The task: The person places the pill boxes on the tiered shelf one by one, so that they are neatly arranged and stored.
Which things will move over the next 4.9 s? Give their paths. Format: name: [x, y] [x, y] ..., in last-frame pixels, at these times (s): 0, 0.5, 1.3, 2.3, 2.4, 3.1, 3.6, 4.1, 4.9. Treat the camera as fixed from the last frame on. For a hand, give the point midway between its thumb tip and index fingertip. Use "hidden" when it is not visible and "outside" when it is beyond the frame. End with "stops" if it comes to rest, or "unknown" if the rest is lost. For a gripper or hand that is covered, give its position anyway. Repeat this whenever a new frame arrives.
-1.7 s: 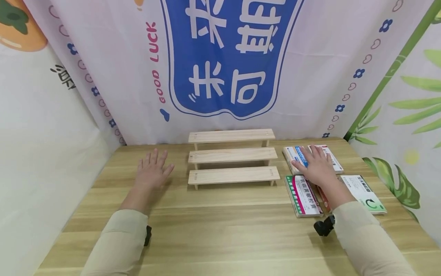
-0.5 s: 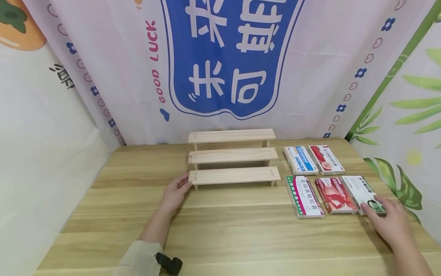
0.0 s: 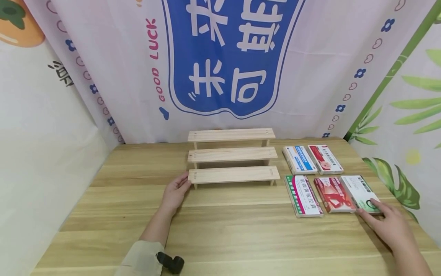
white and green pill box: [362, 193] [351, 170] [274, 141] [223, 136] [222, 135] [216, 134] stops
right hand: [360, 202] [350, 180] [274, 147] [226, 142] [226, 141] [225, 135] [224, 133] [245, 140] [301, 168]

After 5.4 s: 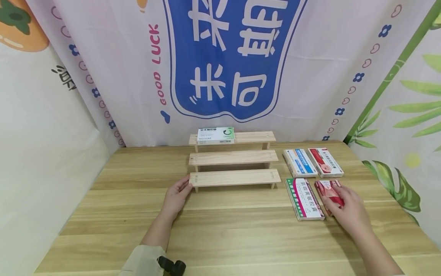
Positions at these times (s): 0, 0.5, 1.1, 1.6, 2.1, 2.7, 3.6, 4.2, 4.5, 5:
red pill box: [331, 194] [334, 197] [335, 197] [329, 180] [300, 153] [265, 140] [254, 136] stops
right hand: [321, 190] [328, 201] [334, 202] [328, 186] [298, 157] [264, 145] [261, 138] [262, 134] [264, 134] [281, 158]

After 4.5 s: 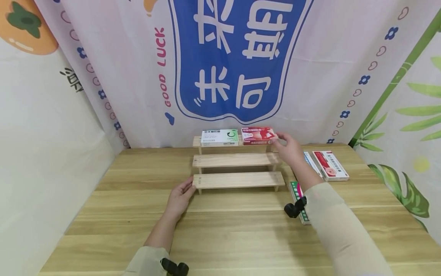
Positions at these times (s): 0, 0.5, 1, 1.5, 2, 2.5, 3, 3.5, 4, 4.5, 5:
white pill box with magenta and green stripes: [298, 198] [298, 198] [298, 198] [309, 202] [310, 198] [288, 173] [244, 166] [223, 166] [221, 160] stops
right hand: [268, 136] [285, 160] [295, 191] [299, 208] [304, 206] [285, 183] [245, 175] [227, 173] [230, 163] [230, 159] [248, 158]

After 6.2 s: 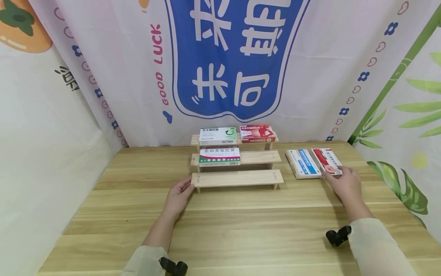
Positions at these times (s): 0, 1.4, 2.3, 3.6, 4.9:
white and red pill box: [328, 162] [310, 151] [268, 165] [260, 156] [260, 156]
right hand: [326, 168] [317, 164] [278, 172] [273, 155] [298, 169]

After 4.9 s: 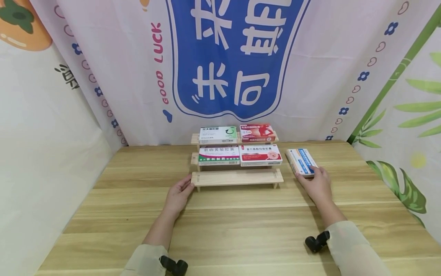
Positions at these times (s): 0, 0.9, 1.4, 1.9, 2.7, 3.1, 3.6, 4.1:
white and blue pill box: [302, 163] [309, 157] [307, 143] [279, 146] [232, 179] [228, 187] [226, 182] hidden
right hand: [298, 169] [308, 165] [310, 153] [286, 157] [242, 185] [237, 191] [236, 186] unknown

